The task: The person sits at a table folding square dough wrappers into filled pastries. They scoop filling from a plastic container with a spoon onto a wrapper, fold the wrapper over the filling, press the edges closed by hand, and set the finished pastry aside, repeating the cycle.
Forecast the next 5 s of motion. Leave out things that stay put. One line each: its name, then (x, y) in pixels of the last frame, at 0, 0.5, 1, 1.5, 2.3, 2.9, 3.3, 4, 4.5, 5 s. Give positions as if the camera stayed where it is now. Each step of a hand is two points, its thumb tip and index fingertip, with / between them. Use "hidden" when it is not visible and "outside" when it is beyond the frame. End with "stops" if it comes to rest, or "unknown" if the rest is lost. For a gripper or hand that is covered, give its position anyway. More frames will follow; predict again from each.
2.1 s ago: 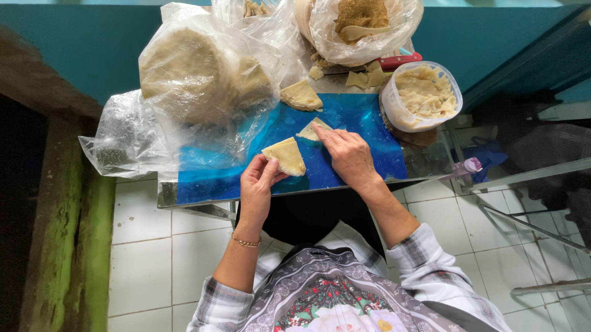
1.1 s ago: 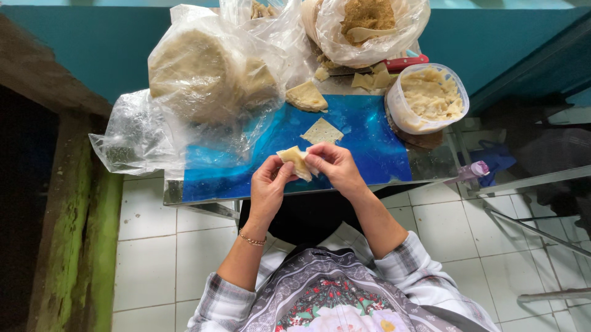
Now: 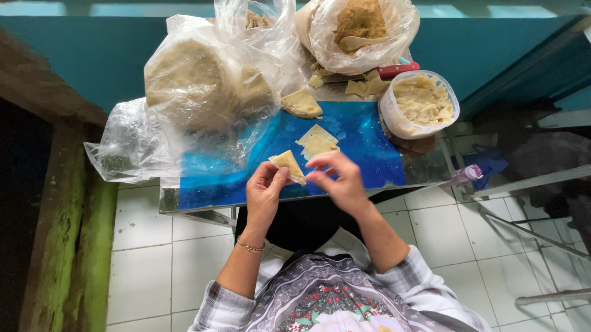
stack of triangular dough wrappers: (288, 165) (289, 169) (288, 165) (291, 167) (281, 168) (287, 122) (306, 95) (302, 100) stops
thin pale yellow dough wrapper: (319, 148) (319, 148) (318, 148) (319, 147) (319, 147) (319, 147) (319, 147) (319, 149) (323, 182) (322, 186)
thin whitish dough wrapper: hidden hidden hidden (298, 180) (353, 137) (304, 91) hidden hidden hidden hidden
left hand: (284, 169)/(285, 170) (285, 174)/(285, 172) (278, 166)/(280, 164) (288, 171)/(289, 170) (270, 171)/(268, 169) (278, 126)/(277, 124) (298, 87)/(298, 90) (307, 152)/(304, 150) (313, 185)/(318, 175) (326, 199)/(329, 185)
right hand: (311, 175)/(311, 166) (337, 149)/(336, 142) (332, 145)/(333, 141) (307, 171)/(303, 168) (361, 138)/(359, 133) (315, 110)/(313, 101) (319, 97)/(321, 86) (330, 152)/(334, 139) (334, 188)/(338, 178) (336, 197)/(339, 188)

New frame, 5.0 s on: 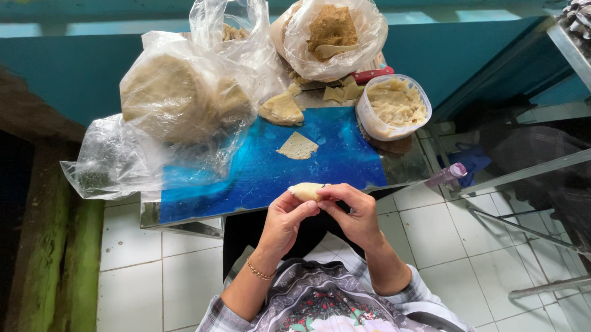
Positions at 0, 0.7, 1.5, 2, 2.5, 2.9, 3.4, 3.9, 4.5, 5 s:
thin pale yellow dough wrapper: (306, 191) (300, 197) (291, 205) (285, 198) (287, 200) (285, 202) (287, 205) (286, 203) (284, 200) (291, 200)
left hand: (311, 205)/(313, 190) (310, 212)/(309, 198) (305, 211)/(300, 201) (296, 202)/(294, 194) (304, 207)/(299, 197) (301, 206)/(298, 199) (303, 204)/(298, 201) (303, 202)/(298, 200) (304, 204)/(300, 198) (310, 209)/(307, 200)
right hand: (320, 202)/(322, 192) (317, 208)/(318, 199) (313, 208)/(314, 200) (310, 200)/(309, 195) (311, 206)/(309, 197) (312, 214)/(306, 202) (311, 211)/(308, 200) (310, 203)/(310, 196) (313, 206)/(313, 199) (316, 207)/(316, 202)

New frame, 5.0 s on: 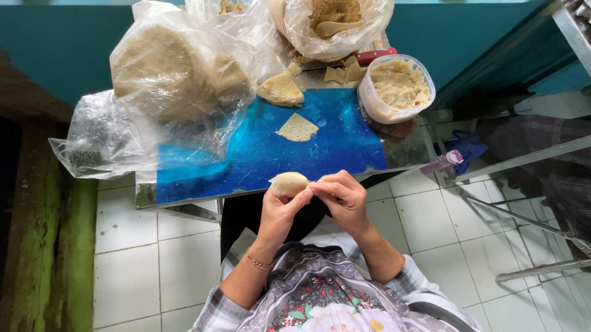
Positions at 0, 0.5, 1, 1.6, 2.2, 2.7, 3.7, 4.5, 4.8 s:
thin pale yellow dough wrapper: (289, 184) (292, 186) (291, 181) (291, 182) (309, 164) (301, 138) stops
left hand: (308, 192)/(306, 184) (307, 192)/(306, 183) (306, 186)/(299, 168) (307, 186)/(294, 176) (308, 165)/(310, 157) (286, 146)/(290, 133) (289, 150)/(290, 137) stops
right hand: (314, 191)/(314, 185) (319, 190)/(316, 190) (443, 173)/(444, 167) (313, 191)/(316, 185) (321, 167)/(321, 161) (317, 144)/(310, 142) (374, 123)/(375, 112) (326, 110)/(308, 97) (387, 119)/(394, 103)

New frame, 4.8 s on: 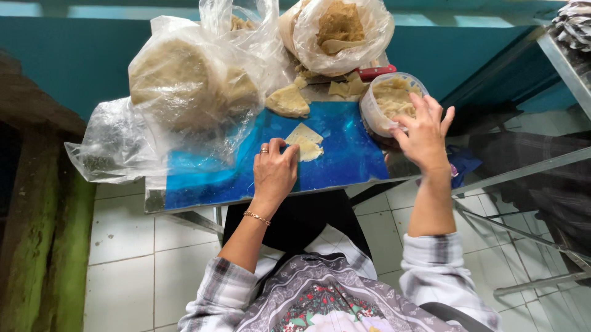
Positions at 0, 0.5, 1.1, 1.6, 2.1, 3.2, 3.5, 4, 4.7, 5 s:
cream plastic spoon: (340, 45) (340, 45) (340, 45) (340, 45) (339, 49) (324, 116) (313, 145) (318, 111) (344, 49) (344, 49)
left hand: (295, 156)/(296, 148) (293, 157)/(295, 149) (295, 155)/(296, 148) (293, 157)/(296, 149) (295, 161)/(297, 150) (283, 152)/(286, 146) (293, 158)/(301, 149) (281, 159)/(284, 153) (294, 159)/(286, 157) (295, 156)/(290, 155)
right hand: (388, 131)/(394, 117) (342, 148)/(325, 130) (326, 127)/(316, 116) (373, 152)/(389, 130) (349, 41)/(355, 33) (342, 109)/(338, 111) (325, 143)/(323, 139) (341, 111)/(335, 106) (322, 146)/(326, 143) (315, 153)/(320, 147)

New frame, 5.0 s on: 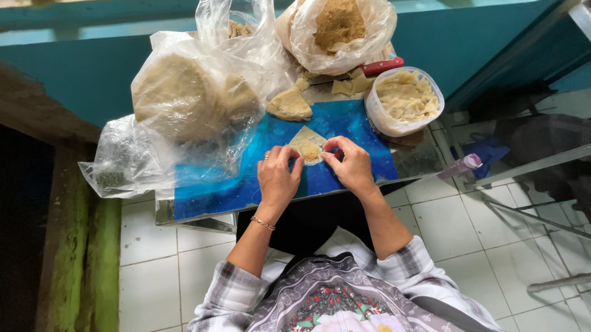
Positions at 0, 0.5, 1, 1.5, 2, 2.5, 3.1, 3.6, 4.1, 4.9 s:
thin pale yellow dough wrapper: (309, 151) (307, 156) (305, 154) (309, 171) stops
left hand: (302, 158)/(296, 157) (305, 162)/(301, 161) (298, 156)/(296, 156) (306, 176)/(303, 175) (311, 181)/(309, 177) (307, 177)/(306, 177) (310, 175)/(308, 175) (308, 178)/(309, 176) (311, 177)/(310, 177) (307, 174)/(308, 173)
right hand: (322, 154)/(326, 148) (314, 167)/(311, 154) (310, 160)/(307, 155) (312, 176)/(315, 172) (312, 173)/(316, 168) (316, 181)/(317, 178) (315, 180)/(318, 175) (389, 132)/(395, 117) (410, 139)/(400, 128) (313, 180)/(317, 174)

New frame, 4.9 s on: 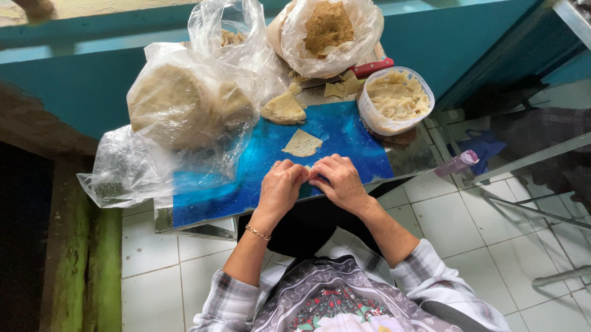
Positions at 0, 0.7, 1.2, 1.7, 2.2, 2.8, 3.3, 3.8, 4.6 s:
thin pale yellow dough wrapper: (307, 172) (309, 168) (292, 130) hidden hidden hidden hidden hidden hidden
cream plastic spoon: (338, 49) (338, 49) (338, 49) hidden hidden (322, 51) (324, 77) (312, 140) (333, 30)
left hand: (305, 176)/(305, 176) (307, 177)/(305, 170) (286, 154)/(286, 163) (306, 173)/(302, 156) (298, 166)/(291, 155) (294, 167)/(290, 158) (286, 155)/(286, 151) (295, 155)/(302, 142) (289, 155)/(285, 148)
right hand: (311, 182)/(314, 176) (317, 177)/(311, 162) (301, 131)/(301, 126) (301, 21)/(308, 16) (322, 49)/(320, 51) (331, 40)/(326, 44) (339, 74)/(332, 73) (321, 134)/(318, 131) (347, 20)/(342, 22)

